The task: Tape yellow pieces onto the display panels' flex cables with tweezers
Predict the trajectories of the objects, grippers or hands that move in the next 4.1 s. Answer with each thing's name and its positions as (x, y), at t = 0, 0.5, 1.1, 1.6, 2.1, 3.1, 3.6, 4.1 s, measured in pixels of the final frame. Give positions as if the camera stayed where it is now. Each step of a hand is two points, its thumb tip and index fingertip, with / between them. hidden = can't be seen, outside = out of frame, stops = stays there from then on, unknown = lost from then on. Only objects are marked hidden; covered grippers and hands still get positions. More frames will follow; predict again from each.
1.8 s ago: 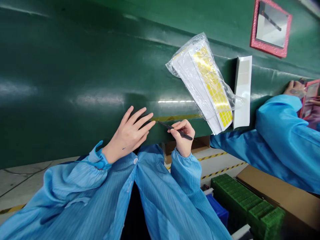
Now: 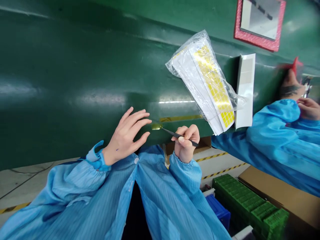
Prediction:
black tweezers: (180, 137) (176, 151) (175, 162) (170, 163) (169, 162) (196, 128) stops
display panel on pink bubble wrap: (260, 19) (260, 19) (260, 19) (260, 19) (260, 19) (260, 19) outside outside
small yellow tape piece: (157, 126) (146, 135) (144, 145) (135, 150) (135, 150) (177, 113) stops
left hand: (147, 131)/(152, 123) (137, 134)/(137, 141) (138, 142)/(138, 148) (127, 149)/(127, 156) (128, 149)/(128, 156) (155, 50)/(148, 57) outside outside
right hand: (179, 135)/(185, 139) (172, 150)/(179, 152) (168, 160)/(175, 162) (163, 163)/(170, 162) (162, 162)/(171, 162) (194, 126)/(196, 128) stops

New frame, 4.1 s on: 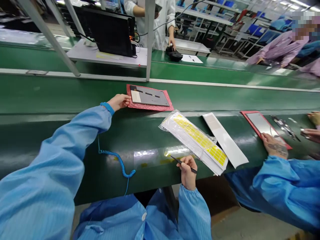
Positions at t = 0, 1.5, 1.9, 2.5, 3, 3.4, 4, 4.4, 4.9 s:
black tweezers: (183, 164) (149, 160) (149, 159) (149, 159) (149, 159) (170, 156) (174, 155) stops
display panel on pink bubble wrap: (150, 97) (132, 136) (132, 135) (132, 135) (134, 135) (135, 136) (135, 136) (136, 138) (59, 148)
small yellow tape piece: (166, 154) (132, 159) (132, 159) (133, 158) (133, 158) (133, 159) (133, 159) (133, 159) hidden
left hand: (132, 97)/(131, 101) (126, 171)/(131, 170) (126, 172)/(130, 171) (128, 172)/(132, 160) (129, 171)/(134, 157) (130, 171)/(137, 157) (127, 171)/(133, 161) (119, 147)/(118, 149) (37, 132)/(38, 141)
right hand: (181, 162)/(186, 165) (146, 159)/(149, 159) (145, 159)/(149, 159) (145, 159)/(148, 159) (145, 159)/(148, 159) (165, 154)/(167, 155) (171, 153)/(175, 153) stops

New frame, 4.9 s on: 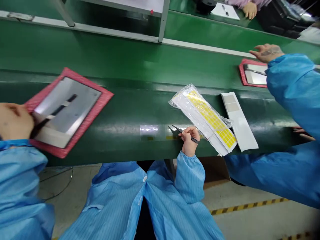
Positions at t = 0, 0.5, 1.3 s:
black tweezers: (185, 134) (186, 148) (184, 147)
display panel on pink bubble wrap: (66, 112) (49, 88) hidden
right hand: (183, 132)/(185, 133) (182, 144)/(183, 145) (179, 145)/(181, 146)

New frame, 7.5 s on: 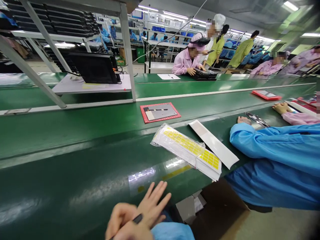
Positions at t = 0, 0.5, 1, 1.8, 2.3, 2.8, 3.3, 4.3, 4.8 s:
black tweezers: hidden (176, 174) (178, 174) (162, 188) (145, 193) (144, 192) (145, 192) (144, 192) (167, 177)
display panel on pink bubble wrap: (160, 112) (160, 112) (147, 116) (127, 167) (125, 165) stops
small yellow tape piece: hidden (161, 165) (162, 164) (142, 183) (125, 194) stops
left hand: (163, 213)/(173, 194) (133, 126)/(132, 127) (135, 113)/(134, 112) (147, 194)/(153, 207) (118, 207)/(123, 202) (119, 208)/(123, 202) (119, 208)/(124, 197) (122, 211)/(127, 191) (123, 209)/(130, 189)

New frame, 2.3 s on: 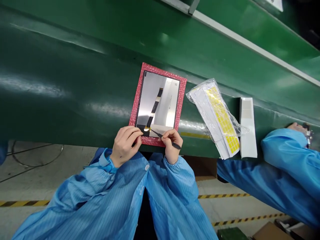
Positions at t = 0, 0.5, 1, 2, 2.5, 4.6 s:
black tweezers: (166, 139) (166, 138) (166, 138) (165, 137) (193, 138) (198, 137)
display panel on pink bubble wrap: (158, 105) (158, 104) (158, 103) (159, 103) (159, 104) outside
left hand: (138, 135)/(144, 134) (138, 136)/(144, 134) (138, 136)/(145, 131) (140, 139)/(149, 128) (141, 138)/(152, 128) (89, 79)/(92, 58)
right hand: (163, 136)/(163, 138) (163, 136)/(163, 137) (163, 136)/(162, 137) (161, 135)/(161, 136) (190, 135)/(190, 136) (196, 134)/(197, 135)

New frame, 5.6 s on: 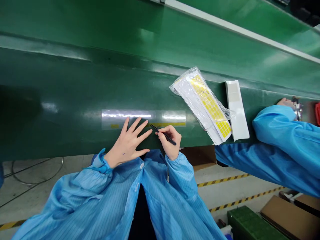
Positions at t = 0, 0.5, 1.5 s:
black tweezers: (163, 135) (160, 135) (71, 173)
left hand: (148, 147)/(152, 131) (149, 150)/(152, 130) (180, 146)/(195, 140)
right hand: (159, 132)/(159, 133) (156, 132)/(156, 134) (43, 180)/(67, 173)

